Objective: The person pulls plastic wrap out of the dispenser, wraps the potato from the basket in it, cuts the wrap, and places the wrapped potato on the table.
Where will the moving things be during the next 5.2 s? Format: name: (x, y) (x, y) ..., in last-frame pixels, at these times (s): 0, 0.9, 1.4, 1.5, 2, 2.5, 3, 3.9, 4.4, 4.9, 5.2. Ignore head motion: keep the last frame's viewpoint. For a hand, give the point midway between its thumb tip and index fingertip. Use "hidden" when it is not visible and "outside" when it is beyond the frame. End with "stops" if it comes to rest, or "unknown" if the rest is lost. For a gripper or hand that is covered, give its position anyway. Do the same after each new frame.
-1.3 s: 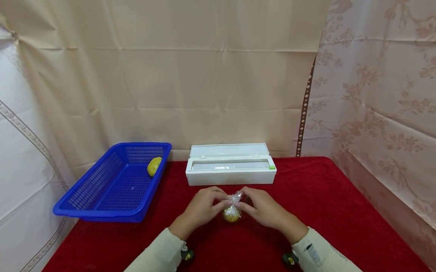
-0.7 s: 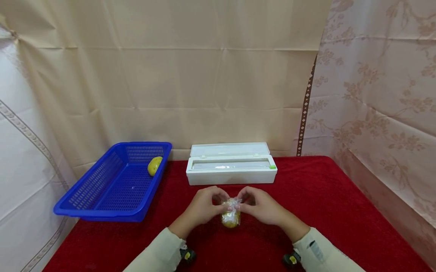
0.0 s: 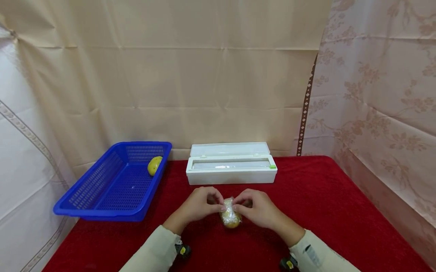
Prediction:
plastic-wrapped yellow potato: (231, 216) (232, 216) (230, 215) (230, 215) (230, 215) (230, 214) (231, 211) (233, 199) (235, 206) stops
left hand: (225, 206) (228, 214) (227, 216) (227, 216) (227, 220) (226, 218) (227, 214) (229, 195) (229, 195) (233, 197) (232, 200)
right hand: (234, 206) (233, 206) (229, 207) (229, 207) (231, 206) (231, 207) (233, 209) (235, 196) (238, 189) (239, 192) (238, 200)

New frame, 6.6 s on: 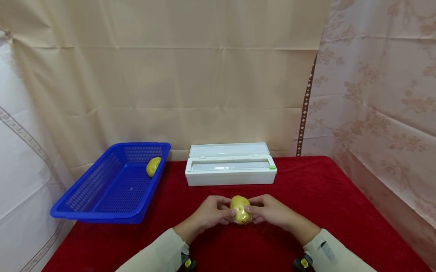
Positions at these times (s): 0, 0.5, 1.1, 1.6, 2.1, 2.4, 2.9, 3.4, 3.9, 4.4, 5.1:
plastic-wrapped yellow potato: (240, 210) (255, 203) (275, 194) (288, 187) (294, 179) (296, 182) (297, 181) (297, 181) (301, 180) stops
left hand: (237, 208) (251, 201) (267, 193) (279, 188) (287, 183) (289, 182) (289, 180) (291, 179) (291, 186) (249, 171) (200, 163)
right hand: (244, 206) (259, 200) (281, 191) (293, 184) (301, 178) (303, 179) (305, 180) (305, 181) (310, 177) (307, 169) (272, 161)

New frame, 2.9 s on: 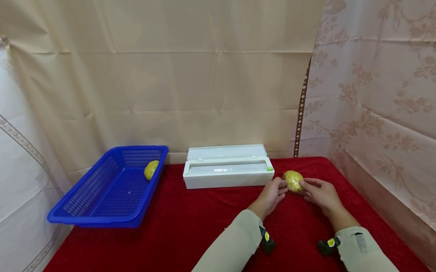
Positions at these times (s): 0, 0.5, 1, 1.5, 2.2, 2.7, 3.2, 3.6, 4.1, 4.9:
left hand: (287, 181) (289, 179) (289, 187) (246, 172) (198, 165) (192, 167) (196, 171) (198, 172) (198, 170) (210, 170)
right hand: (303, 181) (303, 181) (307, 178) (304, 169) (269, 162) (263, 168) (263, 169) (263, 166) (262, 163) (259, 156)

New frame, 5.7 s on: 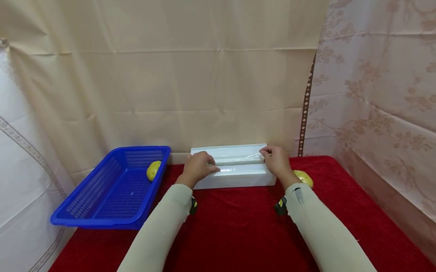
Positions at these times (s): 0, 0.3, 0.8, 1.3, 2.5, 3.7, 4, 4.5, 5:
clear plastic wrap sheet: (237, 162) (237, 161) (236, 162) (234, 161) (233, 161) (232, 160) (232, 159) (232, 157) (231, 154)
left hand: (218, 169) (213, 167) (212, 168) (204, 167) (203, 162) (199, 163) (199, 161) (197, 158) (193, 145)
right hand: (262, 152) (263, 152) (263, 153) (263, 153) (265, 154) (268, 151) (268, 149) (270, 146) (271, 142)

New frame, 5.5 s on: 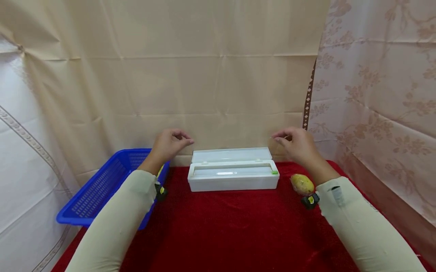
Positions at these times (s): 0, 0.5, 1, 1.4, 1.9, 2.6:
clear plastic wrap sheet: (233, 153) (233, 149) (233, 147) (234, 145) (234, 145) (235, 167)
left hand: (192, 141) (189, 136) (185, 131) (183, 128) (179, 127) (170, 166)
right hand: (275, 138) (278, 131) (282, 126) (286, 123) (293, 120) (307, 162)

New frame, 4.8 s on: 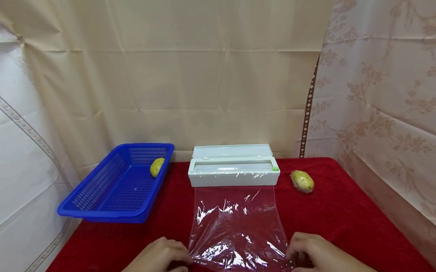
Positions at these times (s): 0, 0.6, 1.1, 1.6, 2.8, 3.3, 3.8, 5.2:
yellow potato: (157, 167) (157, 167) (157, 167) (157, 167) (157, 167) (158, 166) (157, 169) (155, 154)
left hand: (191, 265) (191, 266) (192, 243) (176, 172) (158, 158) (158, 165) (158, 170) (157, 152)
right hand: (289, 265) (267, 208) stops

